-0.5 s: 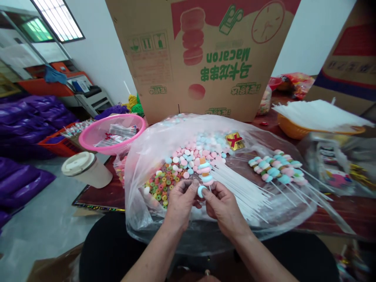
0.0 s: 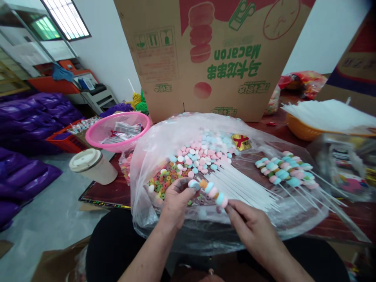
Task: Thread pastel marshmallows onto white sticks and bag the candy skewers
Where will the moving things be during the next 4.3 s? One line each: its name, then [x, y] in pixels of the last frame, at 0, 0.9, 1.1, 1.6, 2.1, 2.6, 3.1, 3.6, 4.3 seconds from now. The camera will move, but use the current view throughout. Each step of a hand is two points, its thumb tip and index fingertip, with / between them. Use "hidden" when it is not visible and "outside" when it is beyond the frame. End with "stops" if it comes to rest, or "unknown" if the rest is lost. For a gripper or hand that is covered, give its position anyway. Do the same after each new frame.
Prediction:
pastel marshmallow skewer: [212, 193] [204, 199] [199, 200] [203, 196] [250, 178] [292, 161] stops
white stick: hidden hidden hidden hidden hidden hidden [208, 174] [221, 200] [213, 189]
pink marshmallow: hidden hidden hidden hidden hidden hidden [197, 177] [202, 186] [202, 190]
left hand: [199, 187]/[194, 181] [192, 186]/[192, 183] [190, 177]/[189, 181] [201, 176]/[201, 185] [188, 182]/[186, 181] [192, 178]/[195, 179] [192, 178]/[192, 171] [207, 191]/[204, 182] [204, 190]/[204, 187]
right hand: [223, 205]/[222, 216] [216, 214]/[210, 219] [215, 216]/[208, 222] [210, 217]/[203, 211] unknown

